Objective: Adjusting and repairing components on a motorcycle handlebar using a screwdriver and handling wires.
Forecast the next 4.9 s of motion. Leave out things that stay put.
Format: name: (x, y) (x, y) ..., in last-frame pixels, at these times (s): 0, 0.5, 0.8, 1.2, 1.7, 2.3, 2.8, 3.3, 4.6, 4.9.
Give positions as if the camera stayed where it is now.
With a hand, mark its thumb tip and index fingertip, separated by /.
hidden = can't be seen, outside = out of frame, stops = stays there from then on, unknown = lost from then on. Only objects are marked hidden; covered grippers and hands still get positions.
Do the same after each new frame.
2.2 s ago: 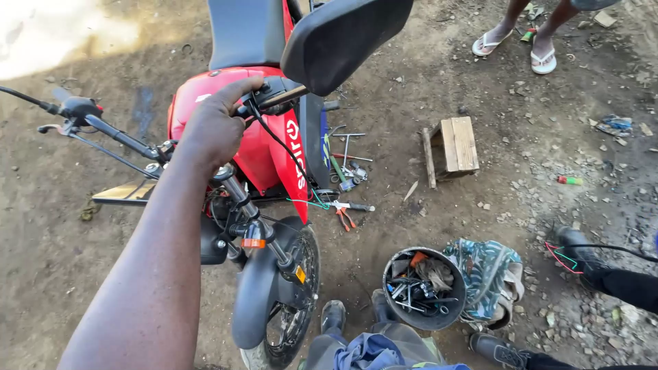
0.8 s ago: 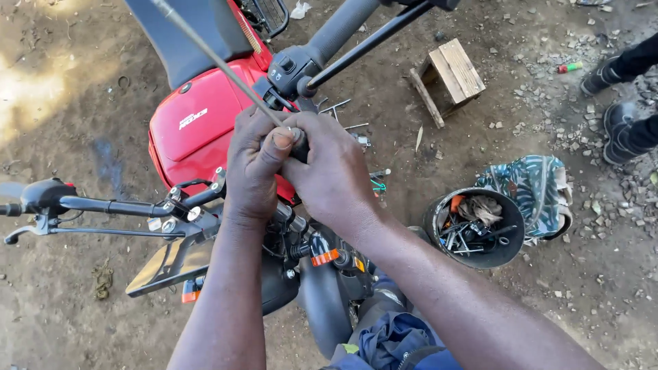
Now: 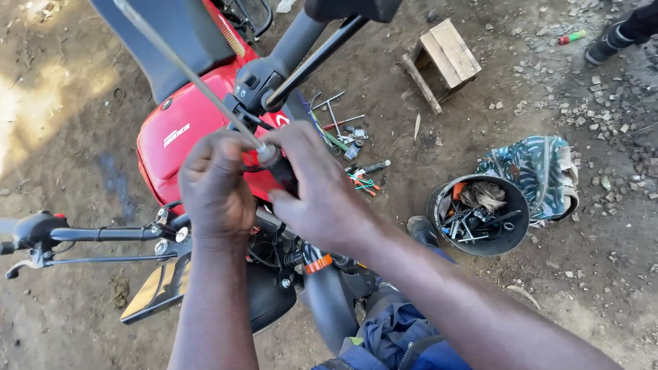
screwdriver with black and red handle: (245, 132) (349, 223) (340, 185) (336, 174) (334, 169) (334, 169) (330, 177) (327, 176) (329, 177) (335, 163)
black switch with red button and cable: (252, 170) (239, 171) (245, 174) (257, 182) (258, 179) stops
left hand: (236, 141)/(243, 147) (187, 111)/(186, 112) (199, 102)/(197, 103) (256, 123)/(243, 104) (257, 121)/(245, 118) (257, 120)/(247, 112) (260, 122)/(251, 115) (265, 119)/(241, 97) (260, 122)/(244, 113) (260, 122)/(244, 113)
right hand: (282, 194)/(270, 155) (378, 260)/(370, 226) (375, 233)/(368, 191) (373, 214)/(364, 176) (371, 211)/(359, 173) (373, 214)/(357, 174) (360, 213)/(354, 181) (352, 212)/(338, 185) (363, 194)/(345, 187) (364, 189)/(362, 177)

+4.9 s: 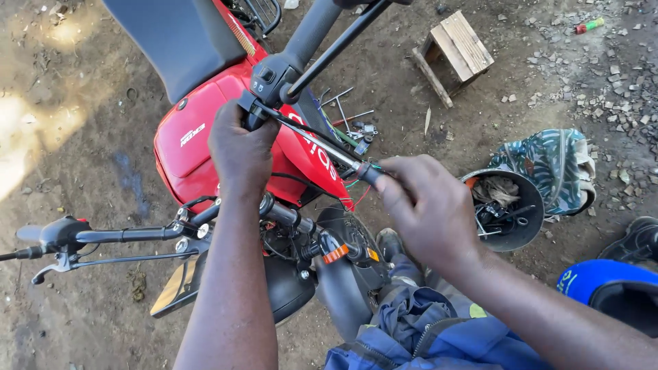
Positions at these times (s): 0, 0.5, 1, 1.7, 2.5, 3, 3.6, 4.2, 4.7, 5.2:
screwdriver with black and red handle: (350, 161) (344, 172) (344, 170) (347, 178) (348, 164) (345, 167) (342, 170) (342, 165) (341, 169) (389, 193)
left hand: (274, 122)/(258, 114) (274, 122)/(259, 116) (270, 124)/(259, 124) (271, 121)/(259, 122) (271, 123)/(259, 122) (270, 124)/(260, 122) (269, 123)/(259, 123) (269, 124)/(258, 127) (269, 123)/(262, 115) (270, 108)/(255, 114)
right hand: (378, 187)/(376, 175) (378, 187)/(375, 183) (378, 194)/(367, 183) (376, 192)/(362, 171) (370, 197)/(366, 159) (375, 205)/(354, 166) (370, 211)/(350, 169) (370, 205)/(351, 163) (358, 210)/(345, 168) (411, 229)/(393, 189)

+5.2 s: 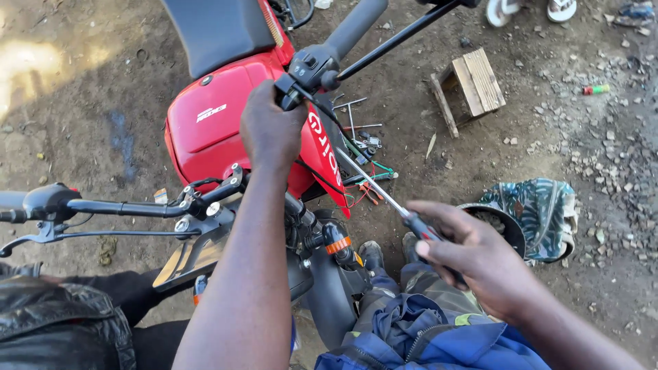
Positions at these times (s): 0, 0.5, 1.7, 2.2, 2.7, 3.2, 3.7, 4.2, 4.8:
screwdriver with black and red handle: (401, 211) (453, 237) (545, 273) (541, 262) (522, 279) (504, 274) (499, 284) (485, 282) (488, 276)
black switch with red button and cable: (298, 161) (258, 178) (398, 231) (399, 253) (365, 243) (336, 217) (352, 232) (359, 254) (252, 277)
black motorcycle handlebar with mirror: (208, 198) (223, 192) stops
left hand: (301, 105)/(286, 107) (267, 186)/(259, 146) (409, 240)/(398, 207) (459, 265)/(408, 202) (413, 241)/(373, 224) (352, 210)/(348, 201) (340, 204)/(351, 213) (353, 212)/(357, 224) (229, 259)/(215, 253)
right hand: (417, 249)/(405, 208) (482, 283)/(458, 229) (597, 322)/(574, 271) (588, 319)/(571, 265) (571, 323)/(544, 279) (557, 310)/(534, 274) (552, 318)/(520, 277) (535, 315)/(508, 272) (545, 319)/(516, 268)

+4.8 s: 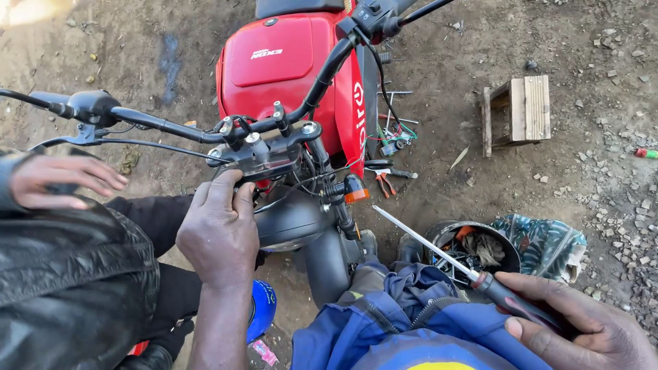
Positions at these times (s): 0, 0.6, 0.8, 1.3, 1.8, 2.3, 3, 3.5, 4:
screwdriver with black and red handle: (473, 275) (471, 284) (470, 285) (465, 289) (446, 300) (396, 337) (397, 348) (393, 356) (396, 354)
black switch with red button and cable: (263, 207) (263, 208) (262, 209) (252, 217) (224, 227) (192, 229) (186, 223) (188, 220) (196, 224)
left hand: (248, 183)/(238, 174) (244, 185)/(236, 175) (243, 184)/(235, 175) (237, 189)/(225, 177) (213, 197)/(203, 182) (196, 196)/(189, 182) (184, 193)/(182, 182) (198, 190)/(191, 173) (196, 200)/(190, 191)
right hand: (511, 326)/(502, 277) (506, 334)/(496, 288) (505, 338)/(495, 290) (503, 341)/(493, 293) (468, 349)/(457, 307) outside/(405, 345) outside/(407, 357) outside/(401, 363) outside/(405, 363)

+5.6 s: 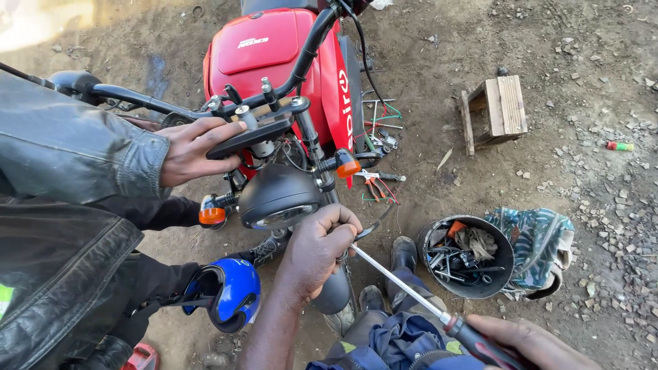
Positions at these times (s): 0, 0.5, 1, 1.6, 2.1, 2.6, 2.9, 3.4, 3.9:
screwdriver with black and red handle: (442, 316) (441, 320) (445, 316) (446, 299) (452, 271) (471, 219) (475, 201) (487, 197) (574, 199)
black switch with red button and cable: (343, 247) (338, 252) (342, 254) (331, 243) (335, 223) (341, 198) (349, 190) (361, 180) (381, 160)
left hand: (351, 233)/(359, 233) (346, 246)/(343, 243) (348, 244)/(343, 241) (331, 224)/(343, 213) (340, 207)/(344, 204) (345, 187)/(343, 181) (354, 177)/(350, 173) (367, 167)/(362, 164) (390, 145)/(380, 145)
right hand: (483, 354)/(471, 314) outside/(461, 319) (480, 354)/(474, 316) (510, 337)/(487, 302) (509, 314)/(505, 275) (560, 243)/(559, 192) (569, 218)/(556, 180) (572, 199)/(558, 180) (566, 244)/(569, 233)

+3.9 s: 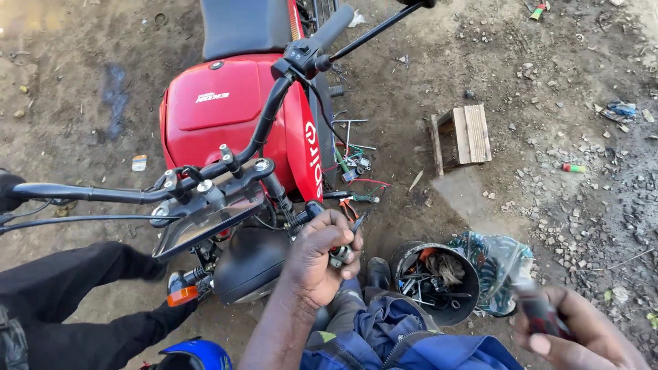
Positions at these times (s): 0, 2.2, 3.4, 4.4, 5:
screwdriver with black and red handle: (524, 290) (511, 307) (359, 186) (349, 165) (368, 169)
black switch with red button and cable: (340, 255) (321, 257) (318, 233) (319, 210) (344, 207)
left hand: (350, 238)/(339, 237) (311, 221)/(320, 238) (322, 248)/(321, 213) (315, 220)/(320, 192) (341, 219)/(346, 189)
right hand: (518, 339)/(521, 323) (386, 274)/(379, 275) (325, 247)/(330, 221) (323, 230)/(327, 201) (348, 226)/(350, 199)

